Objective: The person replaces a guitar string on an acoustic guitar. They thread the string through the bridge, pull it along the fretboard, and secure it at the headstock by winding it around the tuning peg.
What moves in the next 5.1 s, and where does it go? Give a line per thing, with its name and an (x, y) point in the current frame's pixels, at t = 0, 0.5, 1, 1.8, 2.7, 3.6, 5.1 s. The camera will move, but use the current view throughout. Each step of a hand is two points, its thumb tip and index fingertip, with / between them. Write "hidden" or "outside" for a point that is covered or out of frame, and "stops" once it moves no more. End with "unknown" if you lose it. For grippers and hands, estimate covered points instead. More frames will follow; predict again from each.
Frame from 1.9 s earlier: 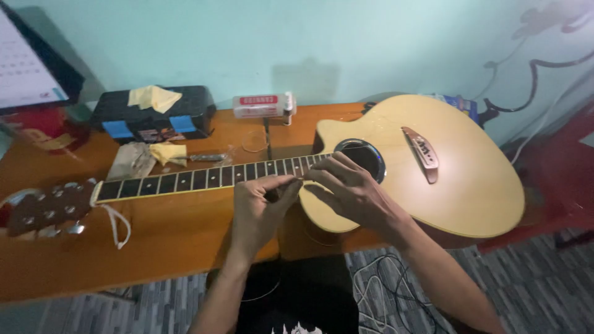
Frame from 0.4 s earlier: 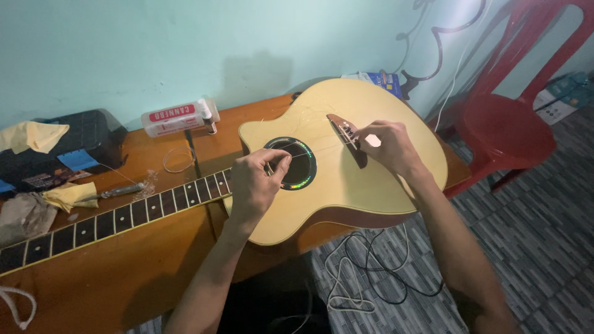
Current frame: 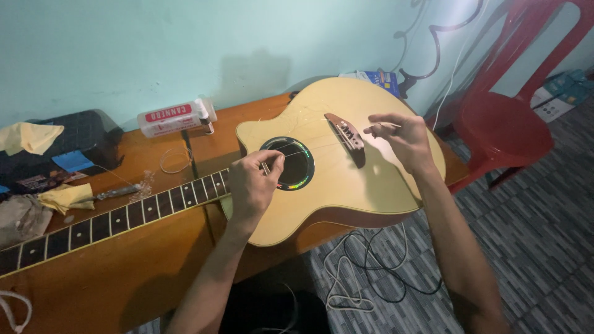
thin metal guitar string: (299, 153) (293, 150) (293, 152) (292, 154) (293, 154) (292, 153) (313, 120)
small bridge pin: (366, 131) (363, 132) (359, 133) (356, 135) (353, 135) (352, 139) (357, 138)
left hand: (282, 157)/(283, 156) (275, 156)/(279, 157) (276, 158)/(279, 159) (276, 159)/(280, 161) (277, 158)/(281, 159) (276, 157)/(281, 160) (297, 123)/(315, 118)
right hand: (372, 127)/(368, 115) (365, 131)/(363, 125) (364, 131)/(364, 124) (361, 135)/(363, 120) (365, 140)/(353, 134) (365, 140)/(354, 139) (365, 140)/(355, 133)

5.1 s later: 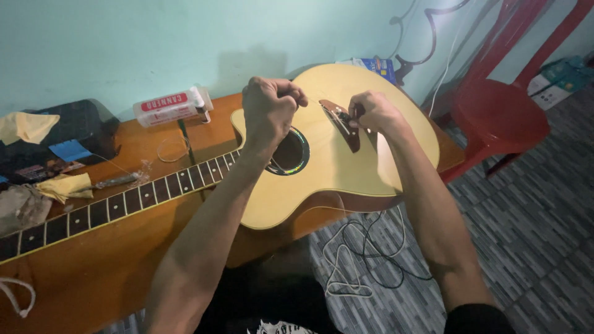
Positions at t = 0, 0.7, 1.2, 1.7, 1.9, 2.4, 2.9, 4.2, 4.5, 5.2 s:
thin metal guitar string: (306, 104) (225, 100) (111, 97) (150, 151) (142, 178) (133, 187) hidden hidden hidden hidden
coiled guitar string with orange ball end: (172, 149) (172, 149) (172, 149) (172, 149) (172, 149) (172, 149) (172, 149) (175, 147) (181, 145) (141, 131)
left hand: (290, 106)/(309, 102) (180, 105)/(207, 97) (11, 111)/(44, 107) (123, 149)/(131, 149) (124, 178)/(137, 178) (118, 193)/(132, 191) (119, 172)/(123, 164) (112, 188)/(114, 215) (109, 189)/(112, 215) (127, 135)/(144, 138)
right hand: (360, 126)/(350, 119) (354, 125)/(354, 119) (359, 124)/(357, 118) (349, 129)/(350, 131) (349, 129)/(349, 136) (296, 111)/(294, 104) (216, 145)/(205, 128) (183, 148)/(185, 138) (179, 142)/(189, 138) (160, 122)/(163, 126)

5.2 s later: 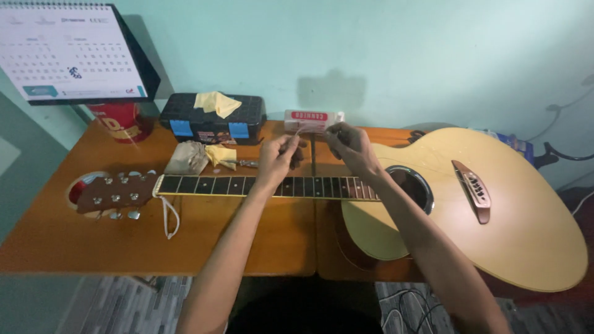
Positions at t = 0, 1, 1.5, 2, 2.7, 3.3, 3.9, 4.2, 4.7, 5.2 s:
coiled guitar string with orange ball end: (311, 137) (312, 145) (313, 144) (319, 143) (324, 148) (318, 145) (328, 148) (328, 147) (327, 147) (322, 142)
left hand: (295, 136)/(304, 142) (307, 148)/(317, 147) (306, 146)/(311, 140) (306, 150)/(311, 145) (310, 149)/(317, 150) (302, 144)/(308, 144) (320, 155)/(326, 158) (318, 154)/(325, 158) (311, 154)/(317, 148) (307, 158)/(315, 151)
right hand: (326, 136)/(324, 139) (316, 151)/(305, 133) (330, 145)/(328, 137) (339, 135)/(331, 134) (331, 145)/(330, 138) (323, 162)/(324, 137) (328, 149)/(332, 130) (334, 150)/(338, 142) (350, 128)/(355, 144) (324, 148)/(329, 135)

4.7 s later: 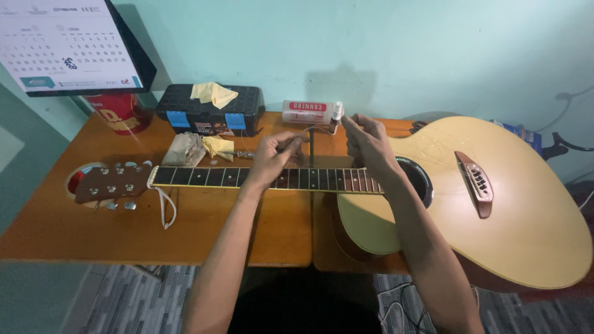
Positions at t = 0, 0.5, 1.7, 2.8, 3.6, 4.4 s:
coiled guitar string with orange ball end: (321, 135) (317, 131) (314, 133) (311, 135) (301, 133) (315, 133)
left hand: (304, 142)/(311, 136) (301, 147)/(309, 140) (305, 141)/(306, 133) (292, 135)/(300, 130) (267, 127)/(272, 89) (243, 120)/(282, 94)
right hand: (344, 116)/(350, 132) (318, 137)/(324, 123) (326, 130)/(329, 157) (317, 133)/(321, 158) (329, 133)/(313, 129) (387, 130)/(353, 132)

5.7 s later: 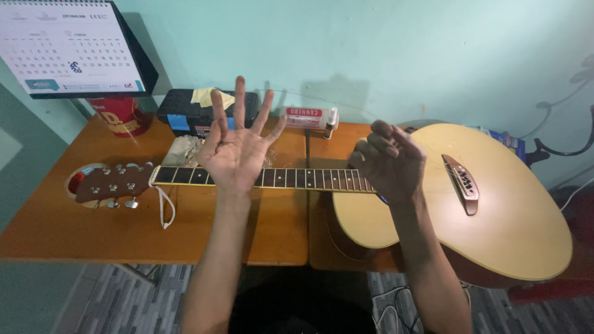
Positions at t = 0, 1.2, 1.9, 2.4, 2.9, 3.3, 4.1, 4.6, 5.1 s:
coiled guitar string with orange ball end: (311, 96) (344, 128) (331, 154) (340, 163) (321, 165) (302, 147) (303, 151) (302, 89) (279, 90)
left hand: (214, 121)/(211, 92) (238, 129)/(231, 107) (303, 192)/(319, 173) (296, 188)/(303, 193) (242, 180)/(241, 196) (153, 178)/(154, 189) (287, 174)/(295, 169) (286, 197)/(283, 183) (274, 213)/(281, 155)
right hand: (398, 131)/(381, 125) (361, 132)/(352, 131) (378, 112)/(374, 107) (404, 104)/(397, 96) (413, 109)/(408, 99) (411, 117)/(410, 116) (358, 109)/(329, 103) (333, 134)/(348, 89) (307, 146)/(314, 109)

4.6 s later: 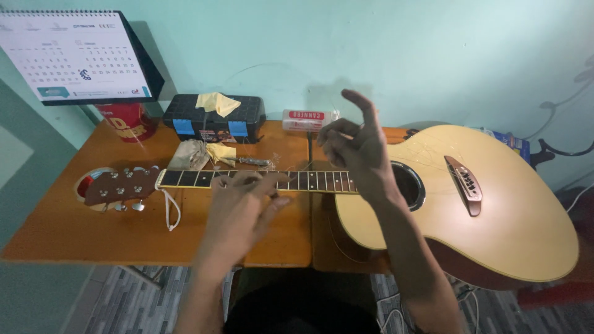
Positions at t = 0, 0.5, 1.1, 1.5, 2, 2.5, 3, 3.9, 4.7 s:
coiled guitar string with orange ball end: (302, 93) (280, 94) (288, 120) (229, 112) (190, 72) (195, 110) (205, 111) (351, 138) (478, 183)
left hand: (287, 198)/(284, 184) (276, 214)/(282, 157) (272, 167)/(289, 164) (156, 126)/(163, 110) (179, 98)/(189, 88) (192, 130)/(202, 122) (198, 131)/(210, 125) (330, 143)/(342, 143) (486, 184)/(482, 183)
right hand: (333, 136)/(347, 92) (307, 148)/(314, 111) (346, 131)/(334, 107) (298, 129)/(290, 118) (226, 160)/(228, 161) (264, 140)/(269, 135) (265, 137)/(269, 138) (383, 131)/(379, 118) (496, 189)/(491, 181)

